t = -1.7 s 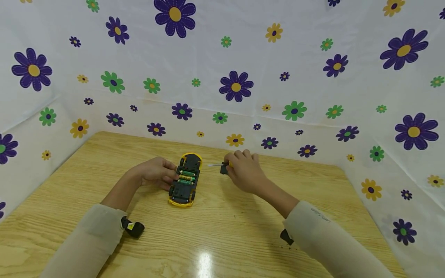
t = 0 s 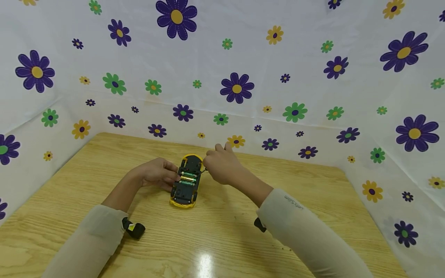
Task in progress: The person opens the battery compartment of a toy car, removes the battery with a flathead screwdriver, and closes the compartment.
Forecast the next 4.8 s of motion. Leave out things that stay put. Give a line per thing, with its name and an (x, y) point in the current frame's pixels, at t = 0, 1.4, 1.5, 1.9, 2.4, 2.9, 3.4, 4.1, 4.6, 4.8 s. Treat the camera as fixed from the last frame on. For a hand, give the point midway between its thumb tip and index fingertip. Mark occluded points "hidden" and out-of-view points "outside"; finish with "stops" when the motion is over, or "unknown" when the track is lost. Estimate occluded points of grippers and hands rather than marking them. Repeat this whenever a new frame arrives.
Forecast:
yellow-handled flathead screwdriver: (205, 170) (207, 170) (208, 170) (210, 171) (213, 172) (214, 172) (213, 172) (208, 171) (201, 170) (202, 170)

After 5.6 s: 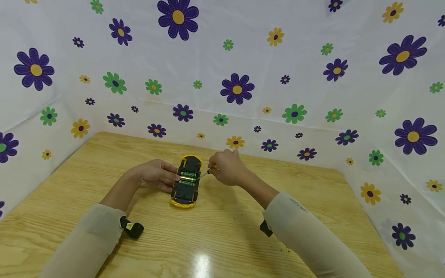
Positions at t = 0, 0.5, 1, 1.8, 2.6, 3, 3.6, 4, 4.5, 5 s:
yellow-handled flathead screwdriver: (210, 171) (212, 173) (213, 176) (214, 177) (211, 177) (209, 175) (202, 176) (200, 176) (203, 175) (206, 175)

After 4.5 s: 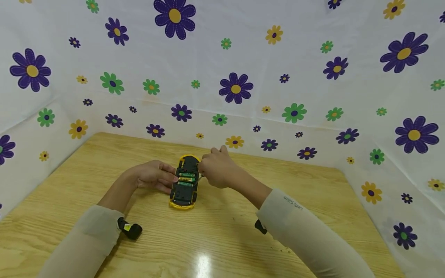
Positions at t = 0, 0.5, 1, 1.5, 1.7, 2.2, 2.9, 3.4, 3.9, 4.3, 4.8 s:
yellow-handled flathead screwdriver: (202, 176) (206, 175) (210, 177) (211, 180) (211, 181) (211, 181) (218, 187) (230, 180) (242, 183) stops
right hand: (206, 175) (207, 174) (209, 177) (212, 179) (212, 180) (213, 180) (222, 184) (229, 180) (240, 178) stops

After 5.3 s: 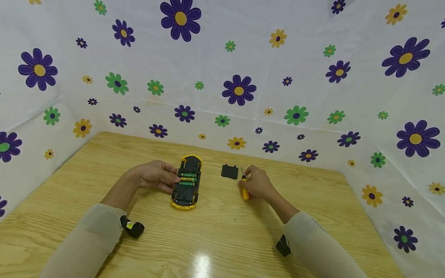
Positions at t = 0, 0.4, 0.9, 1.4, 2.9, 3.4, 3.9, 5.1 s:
yellow-handled flathead screwdriver: (244, 183) (244, 193) stops
green AA battery: (188, 175) (188, 175) (188, 175) (188, 175) (188, 175) (186, 175) (185, 175) (206, 172)
right hand: (242, 179) (241, 175) (227, 171) (208, 169) (195, 171) (193, 171) (190, 175) (211, 172)

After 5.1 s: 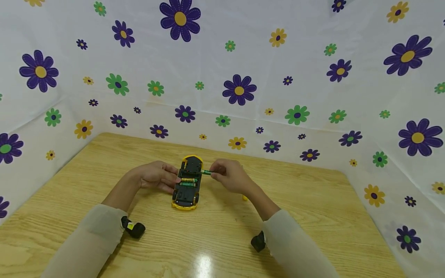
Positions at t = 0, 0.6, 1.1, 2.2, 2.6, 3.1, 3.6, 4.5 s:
green AA battery: (207, 172) (224, 175) (227, 178) (225, 179) (227, 179) (228, 178) stops
right hand: (212, 173) (227, 176) (230, 178) (228, 178) (209, 173) (193, 175) (186, 178) (186, 182)

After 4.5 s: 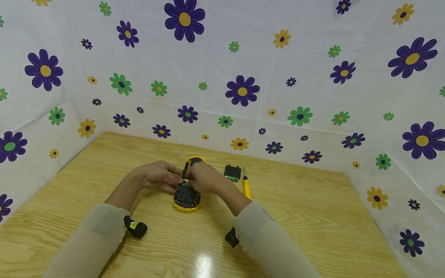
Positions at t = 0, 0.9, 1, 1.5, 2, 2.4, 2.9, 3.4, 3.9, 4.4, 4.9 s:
yellow and green AA battery: (186, 181) (188, 180) (188, 179) (191, 178) (207, 174) (221, 177) (227, 182) (226, 184) (227, 184) hidden hidden
right hand: (188, 182) (189, 179) (188, 179) (192, 177) (208, 174) (221, 176) (228, 181) (227, 183) (227, 183) (222, 179) (205, 179)

